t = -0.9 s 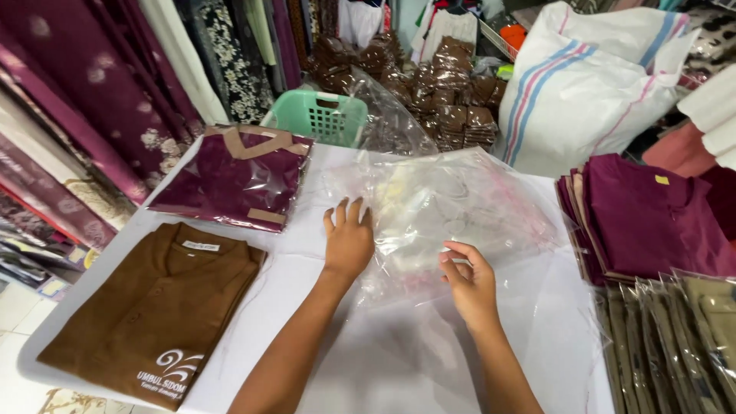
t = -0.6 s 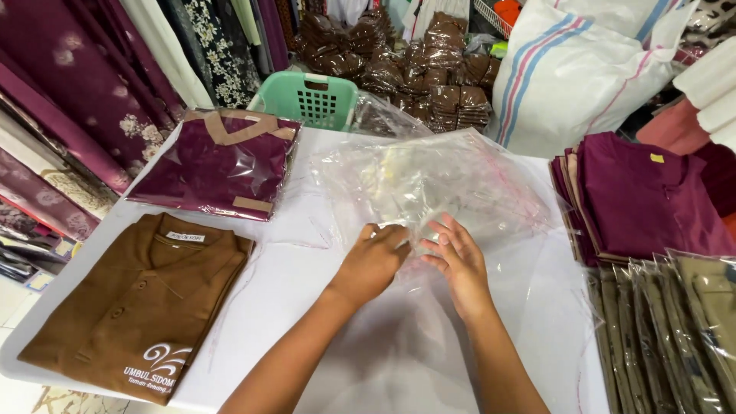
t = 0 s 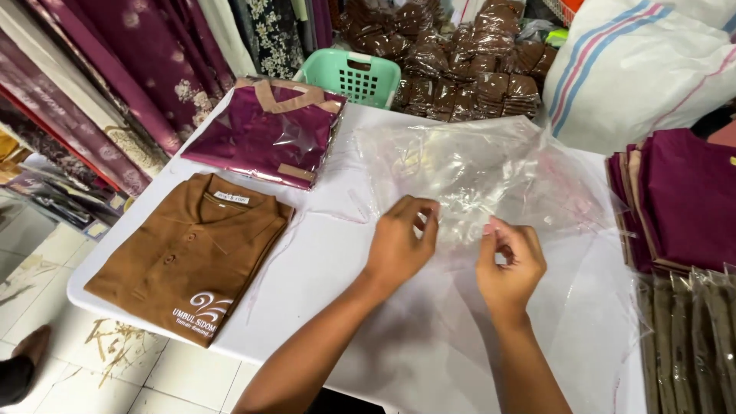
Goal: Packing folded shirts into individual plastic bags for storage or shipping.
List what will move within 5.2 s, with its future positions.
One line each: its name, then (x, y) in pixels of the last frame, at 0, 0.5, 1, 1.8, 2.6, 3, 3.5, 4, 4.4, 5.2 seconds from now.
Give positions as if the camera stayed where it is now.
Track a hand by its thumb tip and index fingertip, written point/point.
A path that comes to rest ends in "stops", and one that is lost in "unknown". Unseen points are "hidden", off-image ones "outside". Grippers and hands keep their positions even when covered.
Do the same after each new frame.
clear plastic bag: (460, 190) (486, 175) (432, 162) (435, 193) (432, 182) (424, 192) (397, 197) (417, 238) (431, 249) (466, 230)
left hand: (433, 215)/(438, 207) (449, 220)/(449, 198) (403, 184)/(399, 159) (412, 147)/(418, 146) (425, 137)/(365, 126) (428, 144)/(401, 137) (431, 215)/(360, 136) (395, 278)/(385, 202) (390, 261)/(396, 226) (379, 215)/(395, 203)
right hand: (494, 227)/(492, 226) (484, 238)/(478, 221) (459, 241)/(449, 230) (443, 248)/(432, 232) (430, 259)/(424, 237) (447, 253)/(441, 233) (421, 290)/(437, 231) (496, 222)/(500, 224) (509, 221)/(518, 230) (555, 246)/(569, 225)

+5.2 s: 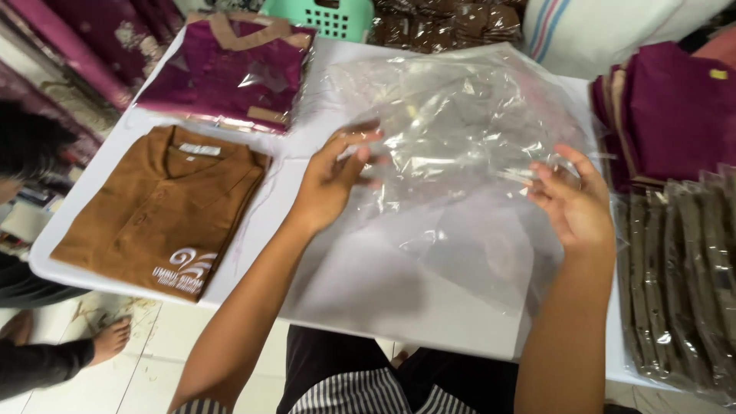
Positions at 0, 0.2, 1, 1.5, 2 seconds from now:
clear plastic bag: (454, 161) (491, 183) (478, 200) (479, 202) (471, 205)
left hand: (364, 149)/(379, 136) (387, 193)/(403, 182) (396, 205)/(399, 193) (388, 210)/(390, 192) (318, 200)/(314, 184)
right hand: (542, 172)/(556, 150) (581, 230)/(608, 180) (582, 234)/(589, 215) (583, 234)/(585, 224) (551, 223)/(559, 213)

